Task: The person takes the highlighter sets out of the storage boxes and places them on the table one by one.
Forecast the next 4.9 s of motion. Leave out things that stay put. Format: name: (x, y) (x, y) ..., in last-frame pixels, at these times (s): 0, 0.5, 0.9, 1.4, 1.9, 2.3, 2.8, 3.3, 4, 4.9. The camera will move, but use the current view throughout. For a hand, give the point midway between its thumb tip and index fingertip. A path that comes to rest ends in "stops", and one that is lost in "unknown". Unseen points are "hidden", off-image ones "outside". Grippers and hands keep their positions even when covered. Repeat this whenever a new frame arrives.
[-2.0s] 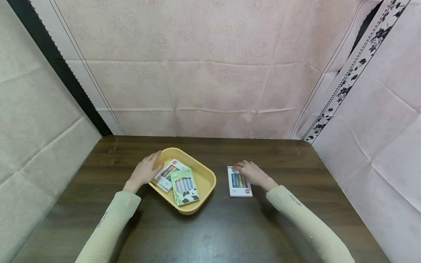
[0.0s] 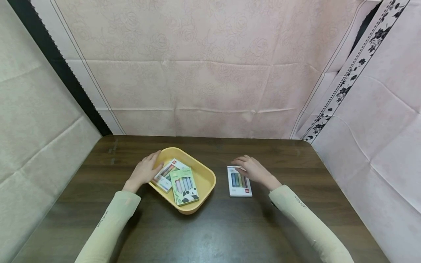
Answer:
left hand: (160, 156) (160, 156) (161, 157) (161, 157) (161, 156) (161, 157) (166, 163) unknown
right hand: (232, 167) (229, 168) (225, 169) (221, 169) (216, 170) (215, 171) (211, 172) (209, 174) (205, 174) (199, 176)

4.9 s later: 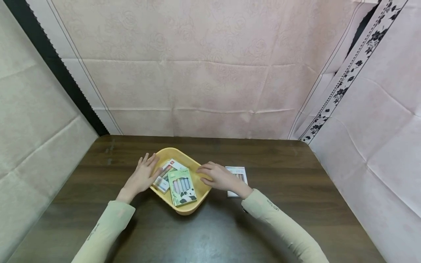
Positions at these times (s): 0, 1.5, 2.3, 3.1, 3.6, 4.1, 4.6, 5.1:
right hand: (197, 176) (192, 175) (188, 175) (185, 176) (182, 176) (180, 178) stops

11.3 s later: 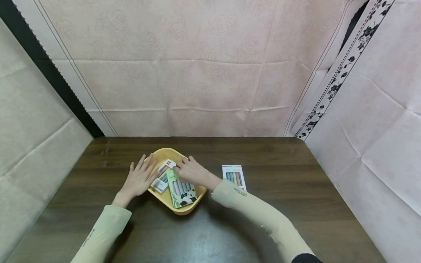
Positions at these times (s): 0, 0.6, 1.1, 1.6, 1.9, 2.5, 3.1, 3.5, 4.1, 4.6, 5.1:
green panda highlighter box: (182, 188) (182, 188) (183, 187) (184, 186) (184, 185) (186, 183) (187, 182) (188, 181) (189, 179) (191, 177) (192, 174)
right hand: (176, 171) (177, 173) (178, 173) (178, 172) (179, 172) (181, 169) (182, 167) (183, 167) (186, 165) (189, 163) (192, 159)

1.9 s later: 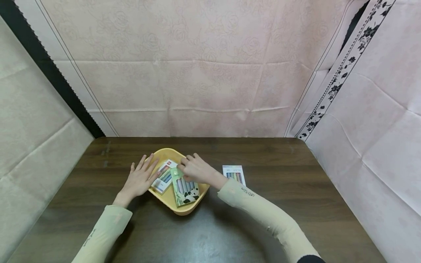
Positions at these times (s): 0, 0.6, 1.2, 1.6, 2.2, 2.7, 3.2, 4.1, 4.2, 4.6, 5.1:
green panda highlighter box: (185, 186) (186, 183) (188, 182) (188, 181) (189, 179) (191, 177) (193, 174) (195, 168) (196, 168) (198, 166) (201, 166)
right hand: (180, 172) (182, 170) (183, 167) (184, 167) (187, 165) (189, 163) (192, 160) (196, 154) (196, 153) (199, 152) (203, 152)

